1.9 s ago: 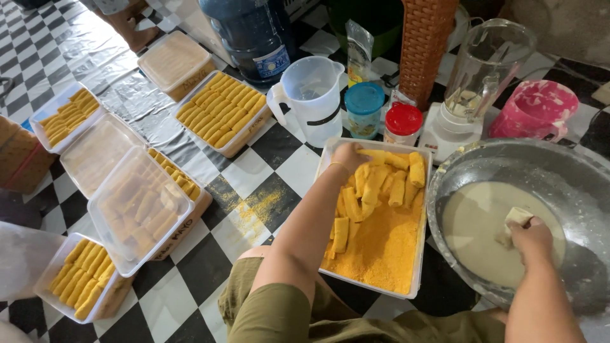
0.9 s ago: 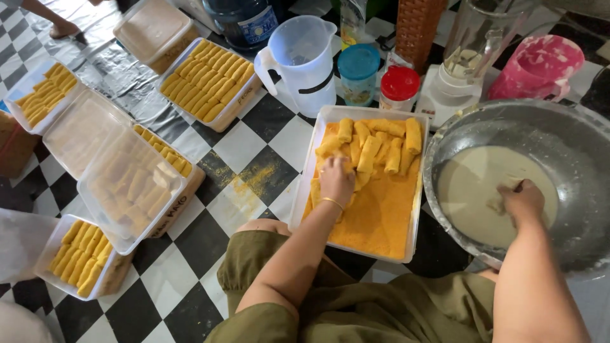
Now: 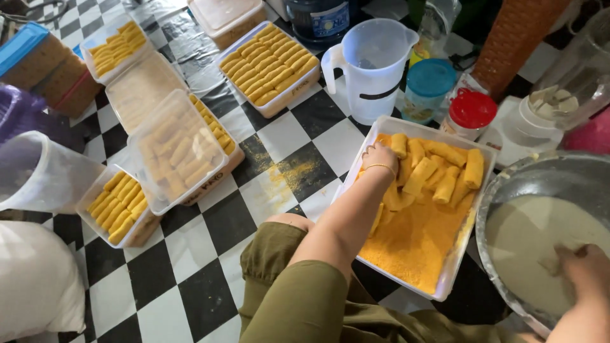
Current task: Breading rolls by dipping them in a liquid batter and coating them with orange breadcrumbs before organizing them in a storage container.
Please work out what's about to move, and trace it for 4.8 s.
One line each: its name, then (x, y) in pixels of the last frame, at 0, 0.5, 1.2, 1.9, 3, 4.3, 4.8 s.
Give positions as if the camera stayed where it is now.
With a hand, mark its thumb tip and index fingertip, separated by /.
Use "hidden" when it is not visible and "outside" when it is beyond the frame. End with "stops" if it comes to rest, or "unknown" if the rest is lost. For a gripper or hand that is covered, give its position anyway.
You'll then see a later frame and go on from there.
single pale roll: (559, 259) (573, 240) (571, 252) (565, 253) (563, 252) stops
left hand: (387, 155)/(378, 147) (425, 262)/(421, 250) (415, 260)/(414, 247) (435, 266)/(415, 244) (428, 266)/(411, 242) (422, 269)/(422, 248) (428, 270)/(426, 249)
right hand: (558, 245)/(571, 260) (569, 238)/(581, 243) (572, 243)/(583, 243) (569, 246)/(574, 248) (565, 246)/(572, 250) stops

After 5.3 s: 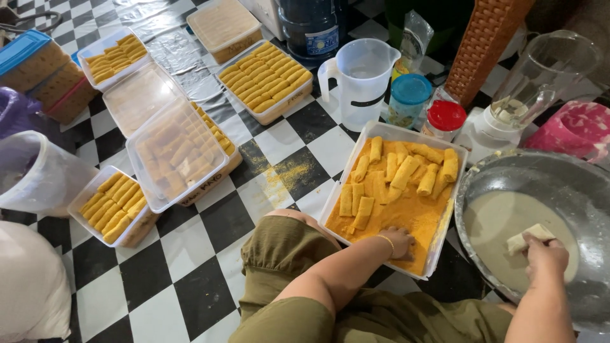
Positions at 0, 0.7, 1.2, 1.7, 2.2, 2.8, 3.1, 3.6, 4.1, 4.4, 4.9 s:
single pale roll: (528, 239) (530, 237) (528, 244) (514, 249) (543, 243) (395, 253) (395, 253) (396, 252) (396, 251) (402, 247) (361, 213)
orange breaded roll: hidden (389, 246) (370, 172) stops
left hand: (415, 259)/(415, 241) (408, 251)/(399, 241) (386, 182)/(365, 167) (394, 257)/(382, 245) (416, 264)/(410, 247) (414, 240)/(403, 234) (404, 241)/(402, 238) (410, 243)/(396, 230) (417, 246)/(410, 243) (402, 258)/(398, 246) (365, 200)/(361, 190)
right hand: (528, 233)/(534, 237) (526, 231)/(533, 238) (532, 234)/(535, 238) (510, 245)/(516, 248) (539, 237)/(547, 242) (431, 233)/(431, 230) outside outside outside outside unknown

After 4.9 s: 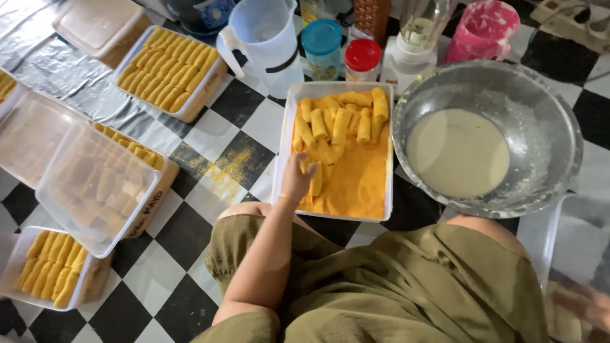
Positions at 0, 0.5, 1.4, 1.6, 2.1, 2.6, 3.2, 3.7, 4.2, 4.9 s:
bunch of pale uncoated rolls: (596, 326) (599, 324) (466, 155) (454, 151) stops
bunch of pale uncoated rolls: (567, 307) (567, 307) (567, 307) (567, 307) (564, 305) (561, 310) (571, 307) (570, 305) (522, 138) (464, 119)
left hand: (313, 164)/(307, 155) (323, 183)/(318, 173) (320, 181)/(318, 171) (319, 181)/(318, 170) (317, 184)/(316, 174) (317, 182)/(312, 176) (315, 183)/(311, 180) (318, 183)/(317, 183) (320, 183)/(319, 177) (319, 180)/(316, 173)

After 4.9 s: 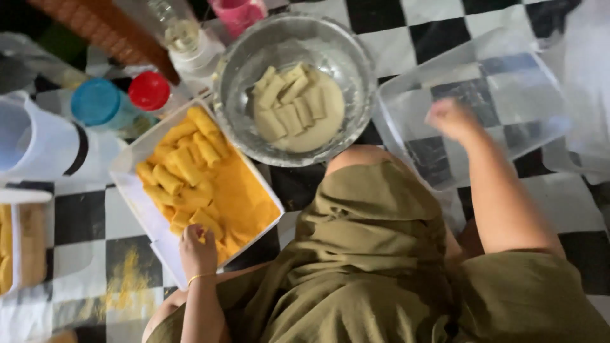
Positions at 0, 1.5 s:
right hand: (426, 119)/(431, 113) (466, 178)/(472, 186)

